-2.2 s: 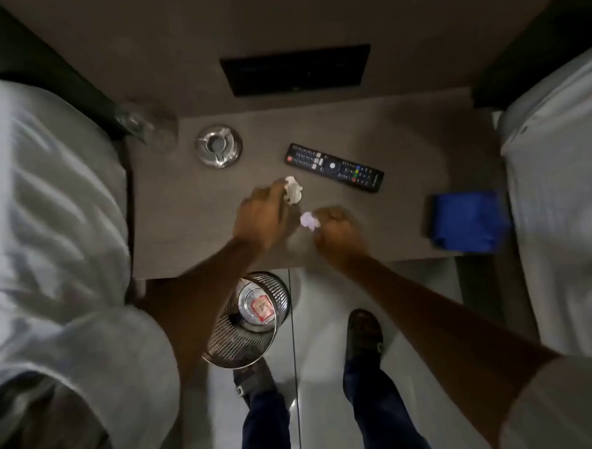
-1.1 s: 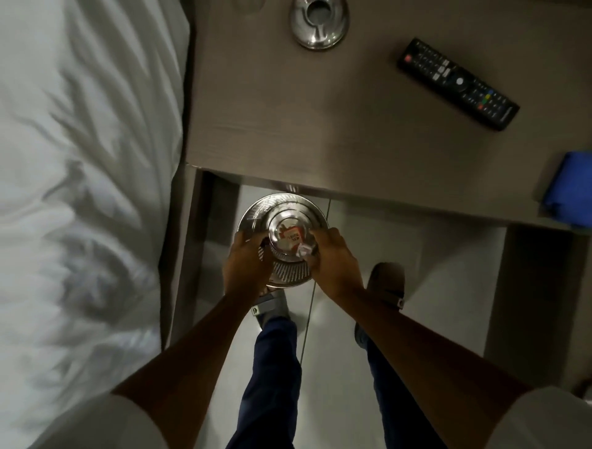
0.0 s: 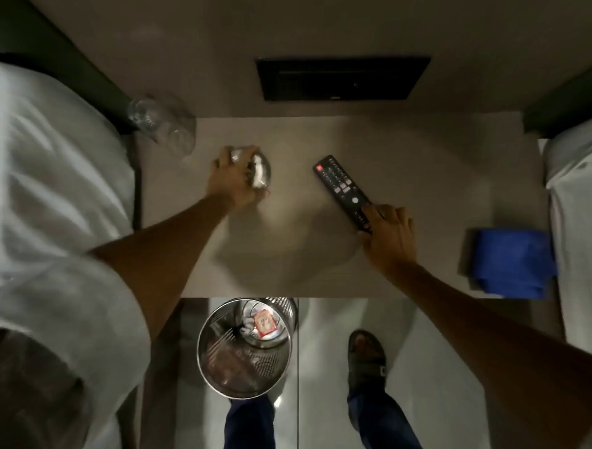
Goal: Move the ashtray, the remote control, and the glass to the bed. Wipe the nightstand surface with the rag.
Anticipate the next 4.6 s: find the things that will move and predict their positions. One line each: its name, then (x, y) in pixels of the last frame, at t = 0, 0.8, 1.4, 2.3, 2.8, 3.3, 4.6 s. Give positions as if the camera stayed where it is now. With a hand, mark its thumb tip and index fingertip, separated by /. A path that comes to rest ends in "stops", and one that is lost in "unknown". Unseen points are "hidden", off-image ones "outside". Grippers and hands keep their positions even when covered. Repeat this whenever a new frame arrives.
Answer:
round metal ashtray: (250, 169) outside outside stops
black remote control: (350, 195) outside outside stops
clear drinking glass: (163, 125) (163, 125) (163, 122) outside outside stops
blue rag: (512, 263) (512, 263) (512, 263) (512, 263) (512, 263) (497, 248) (377, 219)
left hand: (267, 193)/(252, 148) outside outside outside (38, 229)/(55, 186) (330, 238)/(320, 211) (327, 238)/(317, 209)
right hand: (365, 233)/(368, 204) outside (143, 137)/(122, 102) outside (132, 209)/(139, 176) (485, 261)/(504, 236) (359, 240)/(369, 209)

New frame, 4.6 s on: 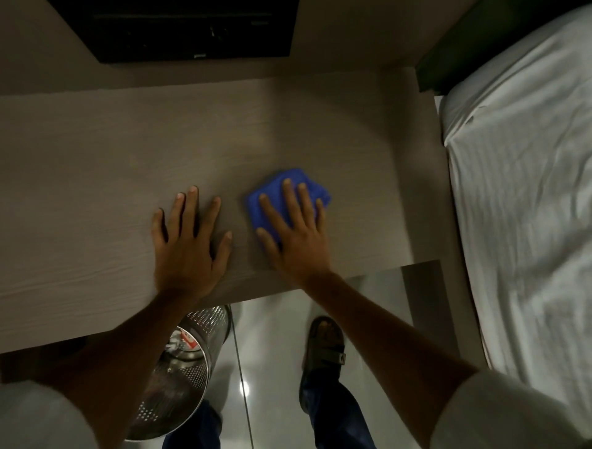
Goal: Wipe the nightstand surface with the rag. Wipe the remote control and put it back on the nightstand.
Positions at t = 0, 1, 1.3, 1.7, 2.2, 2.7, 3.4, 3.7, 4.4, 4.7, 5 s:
blue rag: (287, 202) (403, 97) (268, 98) outside (142, 168) outside (116, 336) outside hidden hidden hidden
left hand: (227, 233)/(212, 200) (228, 232)/(216, 199) (172, 246)/(168, 220) (58, 296)/(23, 259) (63, 317)/(25, 282) (18, 358)/outside (44, 348)/(32, 312) outside outside outside outside
right hand: (264, 230)/(270, 193) (395, 108)/(413, 90) (281, 120)/(287, 88) (33, 158)/(28, 122) (203, 178)/(212, 149) (25, 232)/(17, 193) (190, 335)/(207, 254) (127, 361)/(112, 312) outside outside (34, 313)/outside

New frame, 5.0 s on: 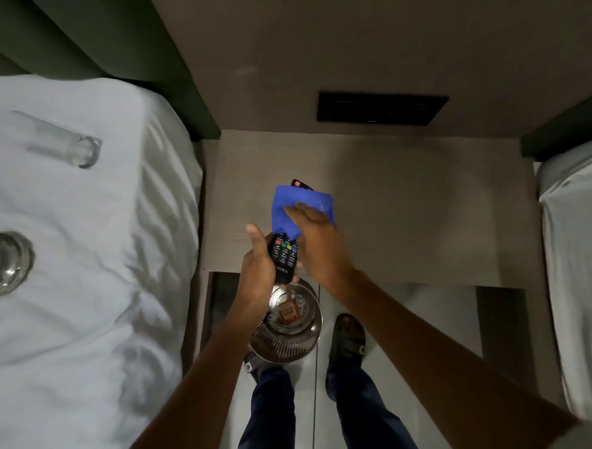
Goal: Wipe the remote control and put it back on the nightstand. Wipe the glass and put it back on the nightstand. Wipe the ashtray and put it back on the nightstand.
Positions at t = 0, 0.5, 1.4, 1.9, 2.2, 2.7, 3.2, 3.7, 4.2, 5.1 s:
black remote control: (285, 250) (353, 203) (358, 207) stops
clear drinking glass: (56, 141) (56, 141) (56, 141) (75, 167) (134, 210) (165, 232) (229, 214) (243, 159) (235, 146) (240, 142)
blue rag: (302, 207) (397, 249) (272, 199) (154, 177) (148, 168) (192, 186) (267, 219) (308, 216) (307, 213) (91, 203)
left hand: (254, 223)/(295, 236) (349, 209)/(349, 214) (138, 156)/(121, 120) (69, 196)/(63, 156) (133, 243)/(129, 195) (179, 238)/(182, 213) (242, 235)/(230, 206) (256, 164)/(242, 162) (250, 159)/(216, 144) outside
right hand: (302, 237)/(289, 203) (413, 264)/(400, 244) (284, 204)/(273, 177) (166, 187)/(164, 155) (151, 186)/(143, 155) (175, 227)/(163, 201) (277, 199)/(261, 201) (336, 200)/(320, 195) (312, 204)/(317, 196) (103, 221)/(97, 187)

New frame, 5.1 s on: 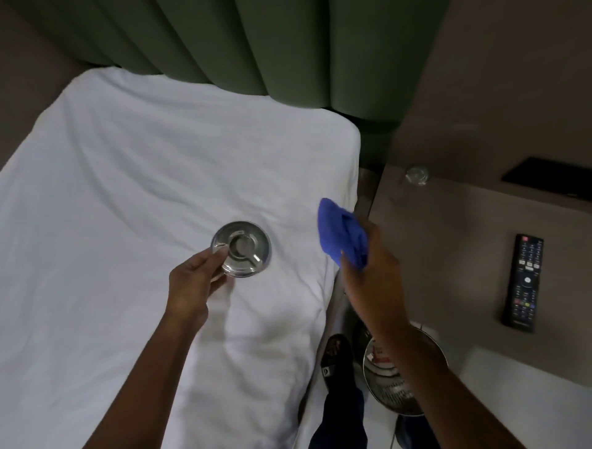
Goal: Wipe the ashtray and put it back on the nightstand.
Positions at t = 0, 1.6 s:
round metal ashtray: (240, 248) (452, 208)
blue rag: (340, 233) (584, 345)
left hand: (227, 252)/(228, 249) (460, 223)/(449, 213)
right hand: (346, 251)/(351, 222) outside

